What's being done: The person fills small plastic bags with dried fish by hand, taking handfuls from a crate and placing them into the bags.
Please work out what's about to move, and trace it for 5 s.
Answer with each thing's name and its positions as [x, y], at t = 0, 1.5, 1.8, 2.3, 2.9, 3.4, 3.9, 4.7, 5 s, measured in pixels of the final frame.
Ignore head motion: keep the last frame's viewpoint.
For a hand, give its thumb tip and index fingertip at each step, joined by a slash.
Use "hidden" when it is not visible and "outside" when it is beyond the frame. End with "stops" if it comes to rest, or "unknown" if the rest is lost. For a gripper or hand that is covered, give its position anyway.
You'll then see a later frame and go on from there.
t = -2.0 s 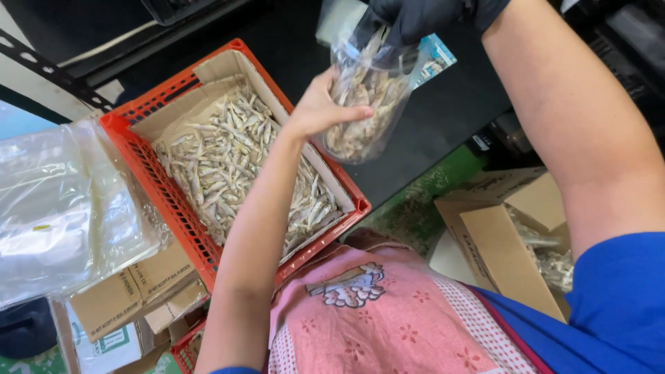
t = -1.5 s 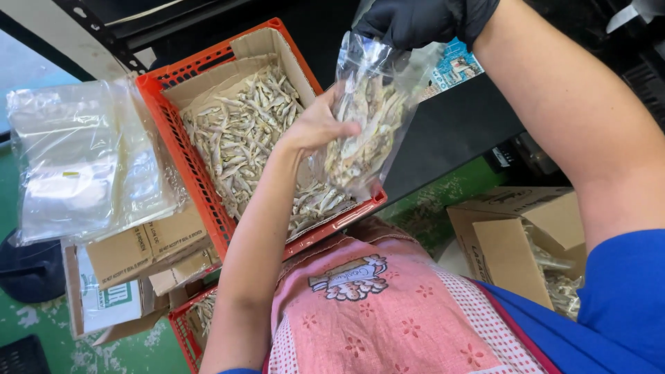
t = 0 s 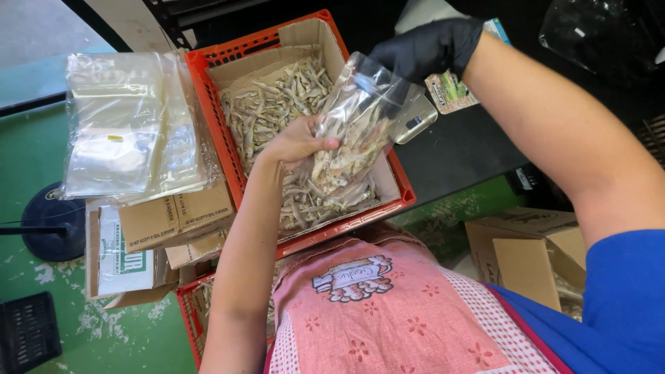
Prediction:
clear zip bag filled with dried fish: [355, 130] [247, 132] [248, 131] [250, 130] [247, 135] [294, 143] [307, 157] [312, 160] [313, 159]
few dried fish: hidden hidden hidden hidden [319, 131] [308, 97] hidden hidden hidden
left hand: [338, 144]/[329, 140] [259, 139]/[242, 129] [263, 138]/[246, 130] [265, 140]/[237, 126] [266, 142]/[239, 126] [300, 153]/[275, 136] [293, 157]/[291, 135] [300, 156]/[292, 140] [304, 162]/[289, 131]
right hand: [380, 101]/[364, 98] [298, 185]/[304, 168] [307, 174]/[309, 163] [299, 190]/[300, 178] [308, 124]/[308, 125] [309, 88]/[304, 83] [310, 112]/[306, 113] [312, 126]/[307, 125] [316, 125]/[313, 125]

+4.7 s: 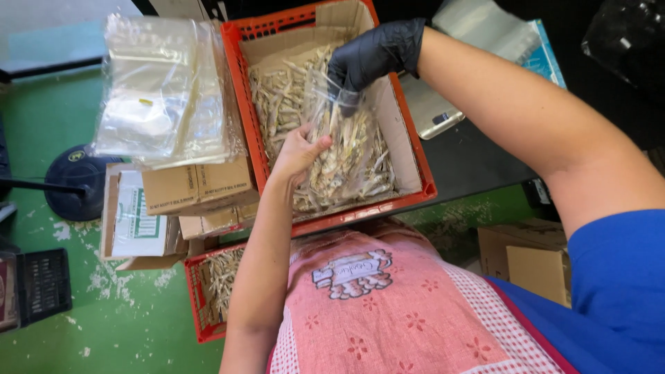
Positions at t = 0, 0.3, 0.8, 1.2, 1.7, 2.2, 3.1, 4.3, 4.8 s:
clear zip bag filled with dried fish: [341, 145] [342, 144] [346, 149] [347, 147] [352, 141] [354, 136] [439, 85] [432, 73] [438, 77]
left hand: [332, 139]/[322, 125] [336, 144]/[321, 115] [351, 151]/[328, 121] [354, 151]/[323, 119] [352, 142]/[328, 112] [356, 142]/[326, 113] [447, 81]/[425, 51] [321, 140]/[311, 119] [380, 113]/[371, 86]
right hand: [346, 111]/[341, 109] [350, 111]/[346, 110] [382, 90]/[375, 94] [365, 88]/[357, 100] [365, 92]/[351, 94] [360, 75]/[343, 89] [453, 81]/[451, 65] [353, 168]/[354, 152] [458, 78]/[468, 64]

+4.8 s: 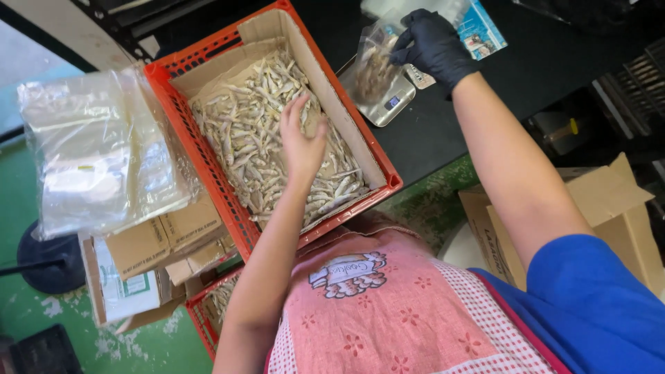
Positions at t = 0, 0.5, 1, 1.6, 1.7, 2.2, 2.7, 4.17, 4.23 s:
clear zip bag filled with dried fish: [375, 66] [430, 103] [440, 125] [445, 150] [446, 148] [436, 143] [442, 138] [472, 132] [475, 131]
left hand: [325, 121]/[308, 97] [444, 92]/[443, 58] [457, 100]/[454, 91] [465, 124]/[444, 130] [462, 112]/[426, 118] [436, 102]/[434, 116] [462, 87]/[461, 94] [505, 106]/[497, 101] [511, 107]/[502, 101]
right hand: [394, 64]/[399, 48] [460, 64]/[458, 43] [469, 77]/[471, 67] [454, 93]/[452, 86] [457, 95]/[457, 85] [463, 103]/[466, 98] [464, 97]/[470, 96] [514, 130]/[520, 129] [520, 129]/[532, 134]

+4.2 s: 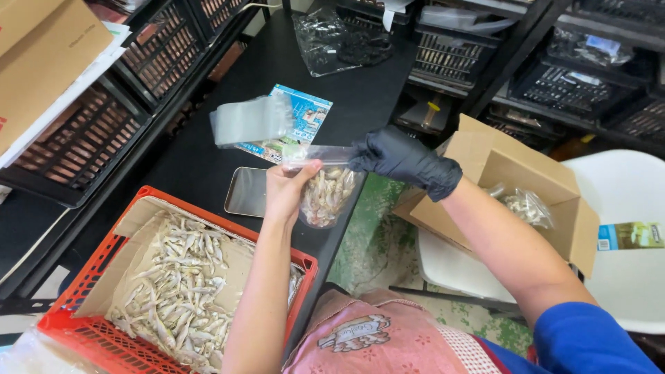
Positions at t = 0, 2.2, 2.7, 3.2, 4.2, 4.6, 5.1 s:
clear zip bag filled with dried fish: [327, 187] [324, 160] [324, 150] [331, 140] [328, 129] stops
small clear zip bag: hidden hidden hidden hidden hidden [279, 160] [227, 148]
right hand: [349, 168]/[362, 165] [325, 145]/[336, 150] [329, 135]/[338, 141] [334, 123]/[328, 116] [292, 158]/[292, 140] [284, 153]/[284, 137] [225, 160]/[228, 167]

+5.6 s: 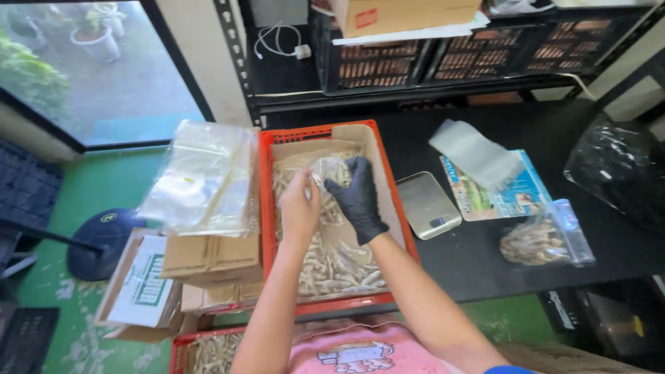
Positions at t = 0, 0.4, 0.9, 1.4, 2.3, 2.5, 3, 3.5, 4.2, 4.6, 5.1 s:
small clear zip bag: [329, 177] [293, 217] [284, 217] [294, 210] [273, 225] [274, 235] [275, 231] [271, 234] [269, 232] stops
left hand: [314, 182]/[314, 183] [306, 216]/[302, 206] [258, 224]/[246, 222] [261, 211]/[263, 209] [285, 233]/[260, 207] [289, 237]/[256, 216] [293, 237]/[256, 218] [290, 237]/[251, 219] [288, 235]/[250, 218] [281, 230]/[241, 217] [284, 233]/[243, 219]
right hand: [328, 182]/[344, 172] [309, 217]/[296, 205] [303, 233]/[301, 213] [315, 221]/[309, 197] [307, 197]/[310, 186] [301, 209]/[312, 184] [295, 214]/[297, 190] [299, 188]/[295, 179] [298, 188]/[297, 181] [298, 199]/[303, 200] [293, 216]/[306, 206]

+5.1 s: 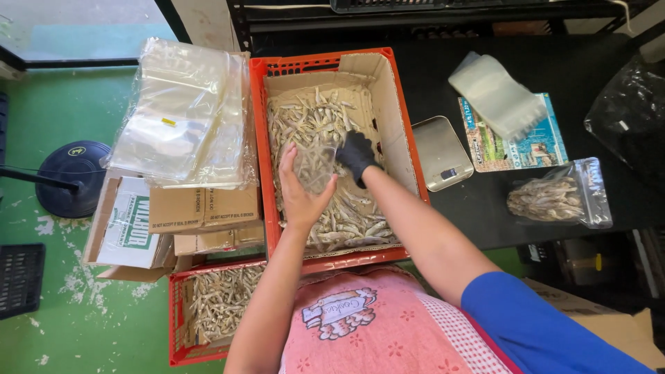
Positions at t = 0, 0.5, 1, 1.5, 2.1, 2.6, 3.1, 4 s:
small clear zip bag: [314, 169] [312, 170] [325, 159] [347, 161] [339, 155] [333, 148] [312, 155] [321, 165]
handful of dried fish: [351, 133] [355, 145] [361, 123] [361, 129] [361, 135] hidden hidden hidden
left hand: [335, 175]/[295, 149] [335, 174]/[287, 147] [349, 170]/[312, 145] [372, 174]/[332, 131] [367, 169]/[310, 121] [361, 164]/[302, 119] [337, 169]/[278, 132] [342, 178]/[296, 143]
right hand: [332, 148]/[348, 140] [343, 140]/[345, 144] [372, 129]/[362, 118] [358, 155]/[346, 137] [337, 142]/[333, 127] [346, 129]/[336, 120] [352, 130]/[350, 118] [318, 144]/[333, 106]

